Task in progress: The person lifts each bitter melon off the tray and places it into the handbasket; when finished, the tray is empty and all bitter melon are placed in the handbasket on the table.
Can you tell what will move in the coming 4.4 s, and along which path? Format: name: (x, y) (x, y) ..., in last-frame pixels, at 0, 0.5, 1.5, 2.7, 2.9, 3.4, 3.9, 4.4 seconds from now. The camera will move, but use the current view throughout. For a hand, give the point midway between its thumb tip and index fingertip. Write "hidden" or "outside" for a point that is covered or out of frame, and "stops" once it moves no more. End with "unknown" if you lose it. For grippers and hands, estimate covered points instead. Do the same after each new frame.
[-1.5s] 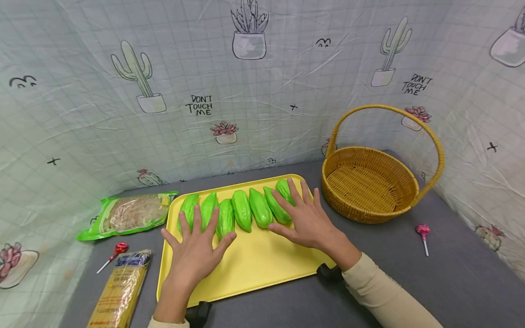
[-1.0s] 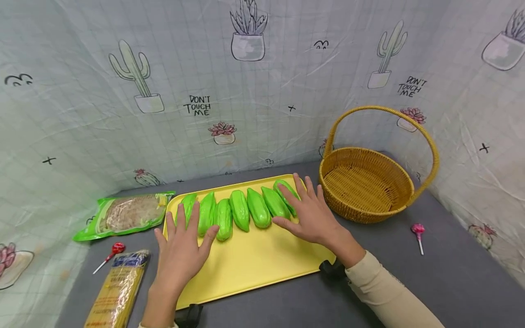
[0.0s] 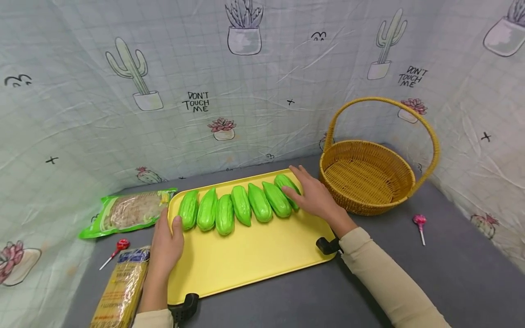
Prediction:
green bitter melon: (287, 189) (287, 189) (285, 187) (287, 184) (287, 182) (307, 167) (333, 163) (354, 163)
left hand: (167, 211) (164, 213) (161, 221) stops
right hand: (285, 177) (284, 179) (282, 180) (283, 175) (283, 173) (305, 160) (332, 154) (353, 153)

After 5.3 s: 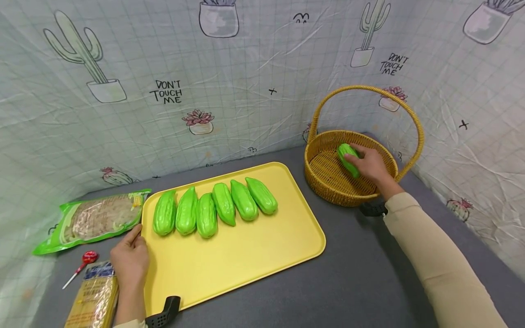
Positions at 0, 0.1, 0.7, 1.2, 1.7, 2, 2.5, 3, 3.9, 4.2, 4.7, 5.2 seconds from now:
right hand: (347, 149) (348, 149) (347, 152) (348, 153) (349, 152) (351, 152) (343, 145) (314, 152) (256, 181) (254, 185) (253, 186) unknown

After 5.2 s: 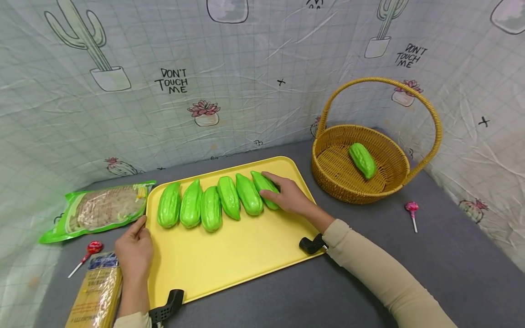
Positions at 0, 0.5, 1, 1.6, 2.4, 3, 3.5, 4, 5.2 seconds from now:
green bitter melon: (266, 190) (266, 189) (269, 186) (277, 179) (306, 167) (325, 158) (335, 154) (339, 154) (349, 160)

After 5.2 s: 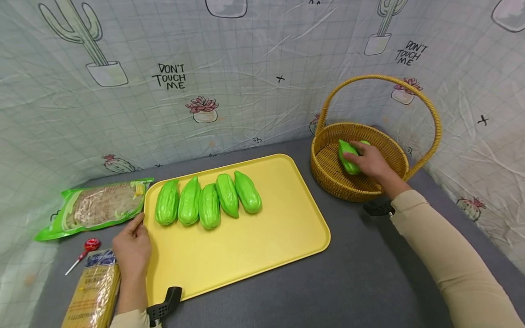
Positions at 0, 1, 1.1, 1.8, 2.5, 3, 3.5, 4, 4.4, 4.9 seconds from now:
right hand: (345, 146) (350, 149) (350, 149) (350, 148) (354, 145) (342, 145) (312, 150) (269, 169) (252, 177) (241, 182)

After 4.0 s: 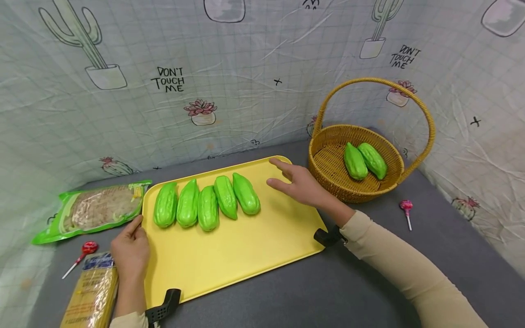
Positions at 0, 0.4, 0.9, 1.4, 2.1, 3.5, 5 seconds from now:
green bitter melon: (246, 194) (246, 194) (246, 194) (246, 194) (245, 194) (264, 178) (308, 158)
right hand: (267, 170) (251, 178) (239, 183) (238, 186) (237, 187) (259, 170) (305, 150)

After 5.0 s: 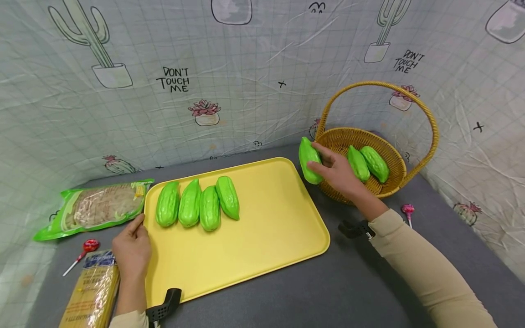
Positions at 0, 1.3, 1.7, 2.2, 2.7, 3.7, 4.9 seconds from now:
green bitter melon: (310, 160) (333, 155) (335, 158) (339, 160) (340, 160) (340, 166) (340, 167)
right hand: (308, 152) (334, 146) (334, 149) (337, 151) (338, 151) (336, 157) (337, 158)

